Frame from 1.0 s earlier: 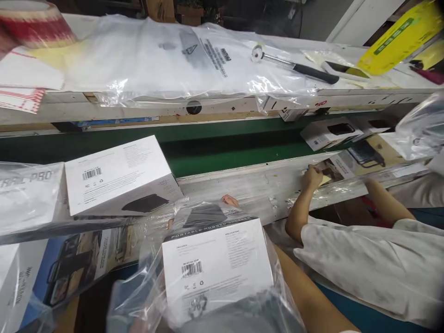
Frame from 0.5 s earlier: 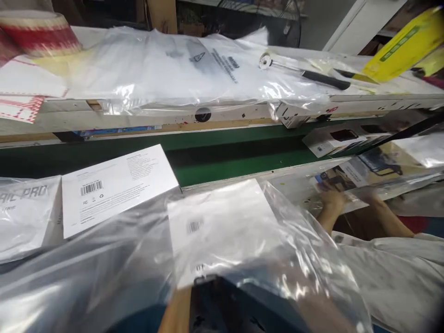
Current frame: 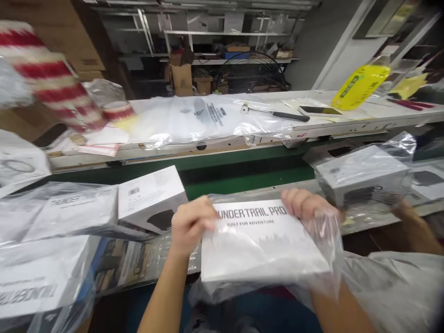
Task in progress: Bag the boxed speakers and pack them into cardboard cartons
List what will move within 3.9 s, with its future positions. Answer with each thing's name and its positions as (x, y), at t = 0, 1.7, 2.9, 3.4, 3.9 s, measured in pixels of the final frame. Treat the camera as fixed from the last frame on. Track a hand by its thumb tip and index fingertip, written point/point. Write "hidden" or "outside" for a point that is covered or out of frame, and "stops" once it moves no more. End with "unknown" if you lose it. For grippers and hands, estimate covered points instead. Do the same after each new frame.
white Thunder Trail Pro speaker box: (262, 242) hidden (153, 198) (145, 199) (145, 199)
white Thunder Trail Pro speaker box: (153, 201) (157, 196) (232, 259) (196, 238) (201, 232)
clear plastic bag: (271, 259) hidden (159, 202) (145, 204) (145, 204)
right hand: (316, 216)/(294, 224) (163, 210)/(135, 182) (247, 284)/(216, 248) (217, 270)/(185, 235) (234, 108)/(237, 106)

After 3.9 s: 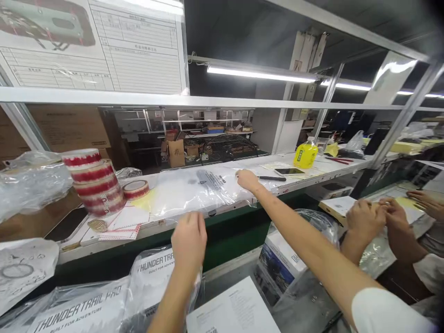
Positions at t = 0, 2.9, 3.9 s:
clear plastic bag: (198, 190) outside outside
right hand: (237, 179)/(238, 177) outside unknown

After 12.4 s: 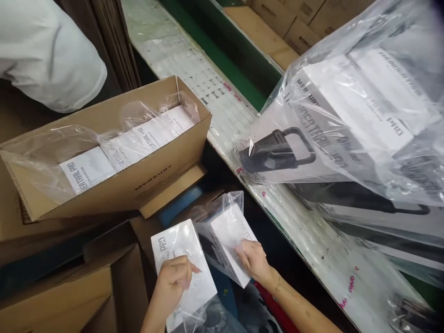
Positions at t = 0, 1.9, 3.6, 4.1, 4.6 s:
bagged Thunder Trail Pro speaker box: (184, 268) hidden (183, 232) (183, 232) hidden
bagged Thunder Trail Pro speaker box: outside outside hidden (228, 235) (203, 205)
right hand: (237, 250)/(239, 259) (311, 293)/(304, 281) unknown

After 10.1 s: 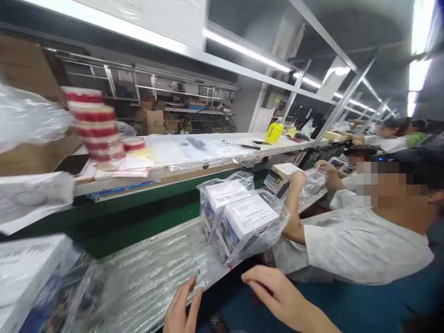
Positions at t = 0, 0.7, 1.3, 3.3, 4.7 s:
bagged Thunder Trail Pro speaker box: (223, 202) (224, 192) (185, 221) (138, 236) (119, 228)
bagged Thunder Trail Pro speaker box: (250, 227) (257, 218) (202, 270) (112, 294) (112, 294)
left hand: (200, 295)/(199, 281) (242, 198)/(234, 195) (173, 211)/(183, 203) unknown
right hand: (254, 286)/(243, 285) (232, 194)/(227, 190) (176, 204)/(188, 207) (131, 232)/(137, 224) (124, 237)/(129, 230)

